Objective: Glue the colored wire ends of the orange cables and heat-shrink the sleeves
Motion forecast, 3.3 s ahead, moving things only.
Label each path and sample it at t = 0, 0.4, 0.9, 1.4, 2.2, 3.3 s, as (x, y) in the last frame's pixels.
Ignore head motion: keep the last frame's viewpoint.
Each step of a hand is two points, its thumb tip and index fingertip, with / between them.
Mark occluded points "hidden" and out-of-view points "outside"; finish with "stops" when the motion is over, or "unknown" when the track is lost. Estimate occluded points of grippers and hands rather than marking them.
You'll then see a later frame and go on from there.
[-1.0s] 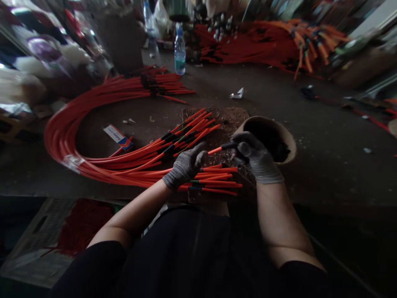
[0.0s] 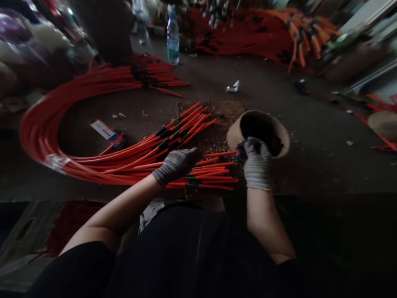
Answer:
orange cable: (210, 156) (207, 152) (182, 124) hidden hidden hidden
handful of black heat-shrink sleeves: (242, 151) (232, 146) hidden hidden hidden (230, 147)
left hand: (193, 157)/(193, 152) (192, 154)/(193, 147) (169, 145)/(163, 139) (194, 170)/(187, 165) (226, 152)/(220, 151) (187, 161)/(192, 155)
right hand: (248, 141)/(253, 140) (229, 137)/(226, 138) (248, 126)/(249, 118) (245, 134)/(242, 131) (253, 129)/(251, 124) (233, 133)/(236, 139)

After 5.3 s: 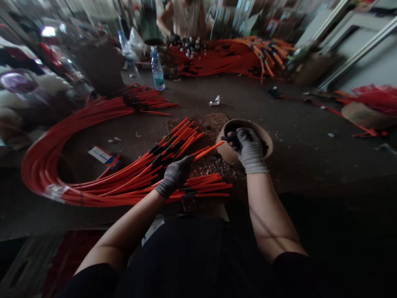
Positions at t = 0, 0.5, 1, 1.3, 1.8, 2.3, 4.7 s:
orange cable: hidden hidden (189, 173) (197, 163) (187, 160) hidden hidden
handful of black heat-shrink sleeves: (232, 140) (221, 153) (212, 165) (224, 155) hidden hidden hidden
left hand: (189, 165)/(192, 159) (189, 167)/(188, 159) (171, 178)/(172, 177) (180, 169)/(185, 162) (177, 159)/(179, 155) (171, 180)/(167, 174) (179, 172)/(180, 167)
right hand: (235, 127)/(237, 132) (194, 151)/(193, 154) (209, 162)/(211, 158) (228, 143)/(229, 148) (182, 155)/(187, 158) unknown

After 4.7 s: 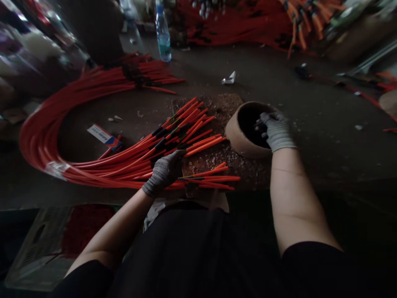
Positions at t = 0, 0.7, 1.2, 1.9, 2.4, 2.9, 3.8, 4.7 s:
orange cable: hidden hidden hidden hidden (198, 155) (201, 159) (182, 151) hidden
handful of black heat-shrink sleeves: hidden (219, 144) (227, 145) (236, 145) (231, 152) (233, 152) hidden (242, 154)
left hand: (183, 158)/(184, 153) (186, 159)/(187, 152) (180, 160)/(179, 154) (178, 171)/(178, 168) (183, 162)/(183, 155) (187, 161)/(189, 158) (164, 164)/(165, 158) (181, 171)/(187, 161)
right hand: (261, 112)/(266, 117) (220, 127)/(226, 131) (194, 142)/(198, 142) (237, 139)/(242, 136) (222, 145)/(228, 146) (221, 151)/(226, 148) (203, 134)/(211, 136) (249, 148)/(251, 143)

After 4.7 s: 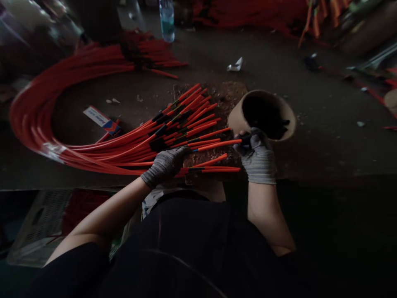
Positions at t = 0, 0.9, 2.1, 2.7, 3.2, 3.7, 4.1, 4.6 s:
orange cable: (203, 148) (192, 146) hidden hidden hidden hidden hidden hidden
orange cable: hidden hidden (207, 152) (205, 145) (192, 147) hidden hidden hidden
handful of black heat-shrink sleeves: (245, 142) (237, 142) (250, 140) hidden hidden hidden (265, 125) (226, 130)
left hand: (181, 158)/(188, 149) (175, 162)/(171, 153) unknown
right hand: (253, 136)/(254, 132) (234, 135)/(244, 129) (254, 130)/(257, 124) (216, 131)/(208, 140) (242, 117)/(239, 111) (257, 118)/(256, 109) (274, 109)/(278, 113) (243, 112)/(244, 118)

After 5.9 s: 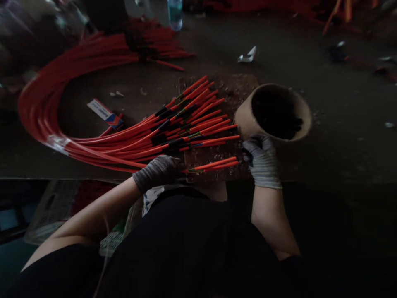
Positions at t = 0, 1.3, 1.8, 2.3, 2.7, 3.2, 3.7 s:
orange cable: hidden (216, 151) (198, 144) (195, 122) hidden hidden hidden
orange cable: hidden (194, 166) (194, 166) (194, 166) (200, 163) (208, 157) (206, 157)
handful of black heat-shrink sleeves: (251, 147) (260, 143) (239, 123) (243, 132) (246, 139) (250, 147) hidden
right hand: (245, 142)/(254, 138) (263, 138)/(260, 137) (234, 121)/(233, 124) (185, 137)/(190, 136) (255, 143)/(258, 141) (247, 141)/(249, 136) unknown

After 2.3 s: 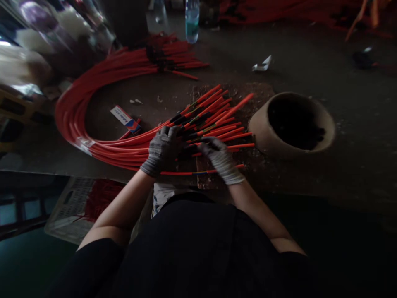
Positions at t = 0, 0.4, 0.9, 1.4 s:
orange cable: (205, 172) (211, 170) (220, 165) (219, 165)
handful of black heat-shrink sleeves: (259, 142) (262, 149) (265, 157) hidden
left hand: (184, 145)/(177, 136) (196, 172)/(199, 169) (204, 170)/(210, 161) (206, 170)/(213, 162)
right hand: (199, 144)/(203, 143) (270, 153)/(273, 151) (262, 151)/(264, 146) unknown

